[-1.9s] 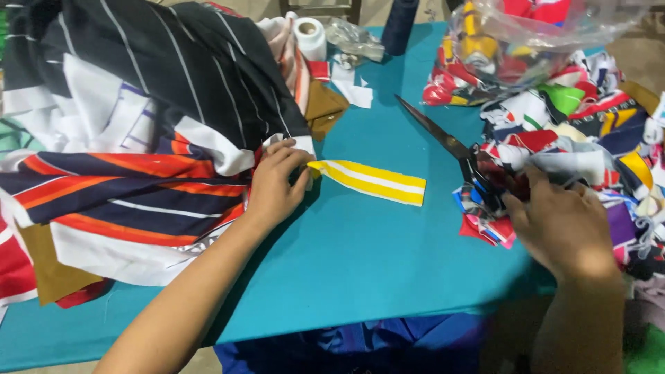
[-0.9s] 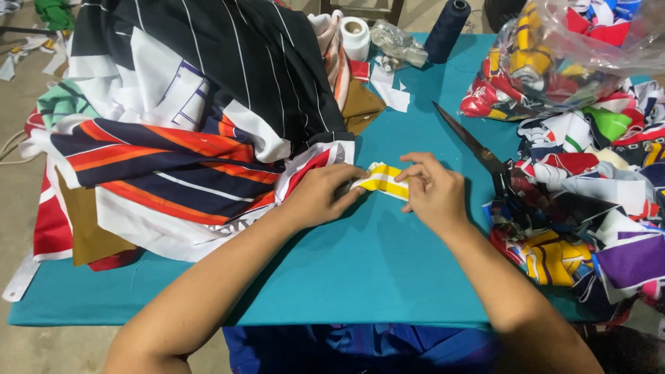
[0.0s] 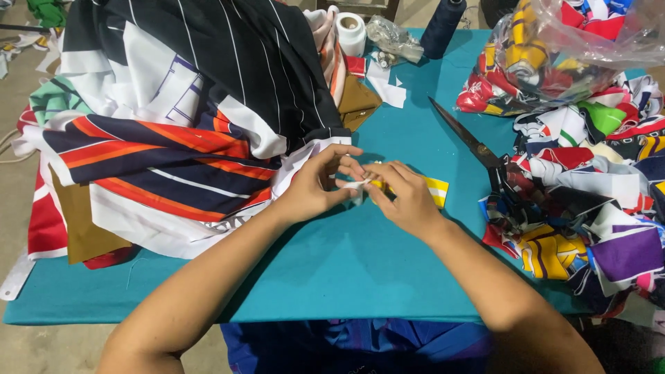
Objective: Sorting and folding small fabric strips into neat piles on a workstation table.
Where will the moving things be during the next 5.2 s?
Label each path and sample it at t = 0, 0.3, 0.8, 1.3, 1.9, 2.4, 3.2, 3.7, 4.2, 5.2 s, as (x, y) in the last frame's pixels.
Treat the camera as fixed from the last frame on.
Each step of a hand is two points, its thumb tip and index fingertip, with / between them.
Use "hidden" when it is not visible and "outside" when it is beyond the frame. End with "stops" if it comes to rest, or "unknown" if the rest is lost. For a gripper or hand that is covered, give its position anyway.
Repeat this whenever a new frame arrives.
yellow and white striped fabric strip: (390, 186) (391, 185) (383, 186) (380, 177) (393, 176) (415, 188) (469, 154) (426, 196) (417, 192) (411, 195)
left hand: (357, 192)/(364, 151) (366, 192)/(367, 180) (357, 184)/(360, 176) (355, 184)/(361, 168) (339, 150)/(349, 152) (343, 178)/(359, 171) (274, 163)/(296, 162) (343, 184)/(353, 172) (341, 171)/(348, 165) (381, 230)/(376, 206)
right hand: (369, 183)/(364, 169) (377, 173)/(371, 172) (374, 173)/(369, 169) (397, 168)/(385, 164) (412, 158)/(415, 150) (470, 161)/(478, 151) (632, 149)/(644, 163) (465, 163)/(466, 145) (353, 185)/(344, 183) (327, 213)/(334, 160)

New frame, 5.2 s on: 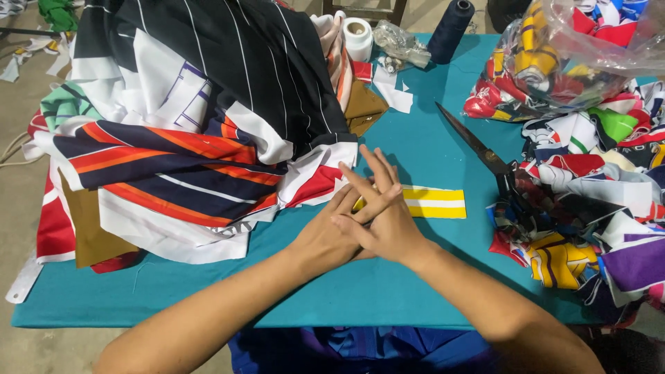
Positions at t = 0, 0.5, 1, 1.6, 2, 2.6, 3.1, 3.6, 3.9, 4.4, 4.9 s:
yellow and white striped fabric strip: (418, 203) (382, 195) (391, 201) (386, 200) (388, 199) (378, 201) (385, 197) (371, 209) (374, 209) (373, 206) (359, 190)
left hand: (387, 237)/(382, 213) (364, 213)/(363, 200) (342, 195)/(344, 175) (340, 188)/(339, 182) (355, 198)/(356, 190) (355, 197)/(364, 187) (350, 196)/(348, 184) (342, 190)/(349, 180) (347, 181)/(353, 179) (340, 176)/(348, 174) (300, 150)/(311, 145)
right hand: (332, 219)/(340, 166) (355, 206)/(363, 161) (417, 152)/(435, 183) (408, 182)/(403, 172) (404, 193)/(399, 182) (377, 203)/(376, 200) (391, 179)/(387, 174) (357, 194)/(354, 191) (357, 188)/(355, 190) (358, 190)/(357, 192) (389, 209)/(396, 215)

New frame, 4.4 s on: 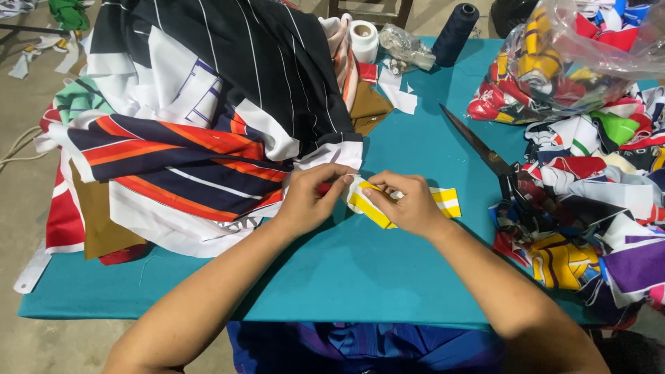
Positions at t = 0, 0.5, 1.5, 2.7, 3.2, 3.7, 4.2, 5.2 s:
yellow and white striped fabric strip: (380, 205) (367, 189) (392, 176) (411, 194) (412, 194) (409, 196) (410, 192) (419, 194)
left hand: (349, 175)/(356, 173) (310, 149)/(321, 144) (309, 144)/(321, 142) (339, 170)/(345, 170) (339, 172)/(343, 172) (338, 173)/(343, 171) (336, 166)/(344, 165) (344, 196)/(343, 191)
right hand: (366, 189)/(365, 191) (396, 208)/(402, 214) (458, 198)/(464, 195) (473, 188)/(473, 182) (474, 187)/(474, 179) (472, 185)/(471, 178) (472, 192)/(473, 171) (484, 179)/(484, 170)

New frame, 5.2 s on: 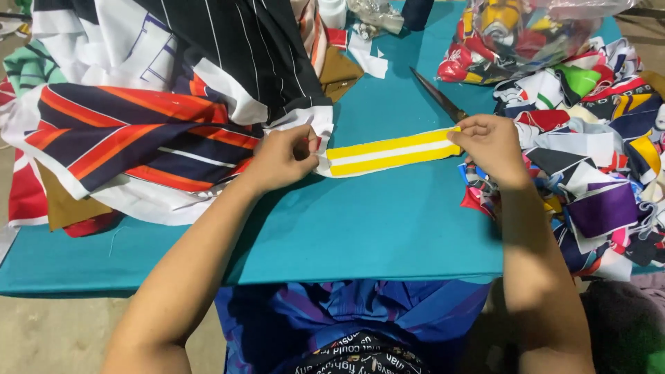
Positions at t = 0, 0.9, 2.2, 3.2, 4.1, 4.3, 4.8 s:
yellow and white striped fabric strip: (391, 154) (400, 155) (354, 167) (341, 170) (363, 157) (349, 166) (356, 160)
left hand: (315, 158)/(314, 153) (328, 172)/(332, 163) (332, 169)/(330, 160) (326, 155)/(331, 152) (322, 168)/(326, 162) (318, 162)/(322, 157) (324, 166)/(340, 148)
right hand: (454, 136)/(454, 128) (468, 127)/(462, 123) (376, 135)/(377, 131) (355, 163)/(357, 160) (394, 130)/(396, 122) (371, 159)/(363, 144) (391, 147)/(380, 139)

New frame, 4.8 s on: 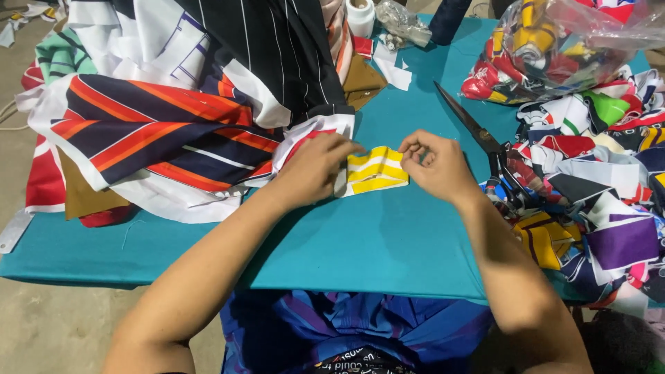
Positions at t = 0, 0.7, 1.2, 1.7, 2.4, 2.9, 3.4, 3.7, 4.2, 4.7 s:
left hand: (342, 173)/(360, 156) (337, 166)/(342, 170) (349, 178)/(349, 161) (348, 188)/(349, 173) (345, 167)/(350, 164) (347, 168)/(353, 162) (347, 167)/(354, 161) stops
right hand: (411, 159)/(401, 151) (405, 172)/(398, 168) (390, 171)/(387, 156) (394, 178)/(396, 172) (398, 169)/(395, 163) (396, 175)/(390, 164) (396, 172)/(395, 160) (400, 173)/(398, 161) (400, 171)/(402, 156) (400, 170)/(395, 163)

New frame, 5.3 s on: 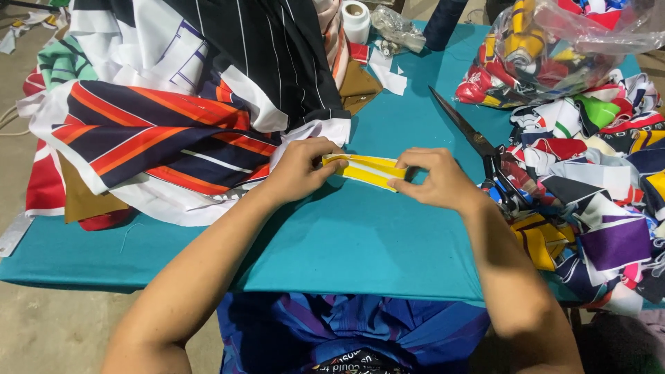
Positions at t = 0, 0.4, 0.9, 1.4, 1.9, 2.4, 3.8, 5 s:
yellow and white striped fabric strip: (368, 170) (370, 165) (368, 171) (367, 168) (378, 173) (389, 169) (368, 184) (366, 179)
left hand: (344, 162)/(349, 158) (344, 162)/(350, 158) (347, 169)/(351, 161) (339, 163)/(343, 156) (358, 193)/(366, 166) (357, 188)/(367, 176) (361, 181)/(368, 171) (357, 179)/(361, 172)
right hand: (391, 181)/(399, 180) (399, 169)/(403, 170) (389, 180)/(389, 180) (397, 174)/(395, 175) (406, 158)/(405, 139) (416, 146)/(413, 137) (372, 184)/(375, 174) (370, 181)/(372, 164)

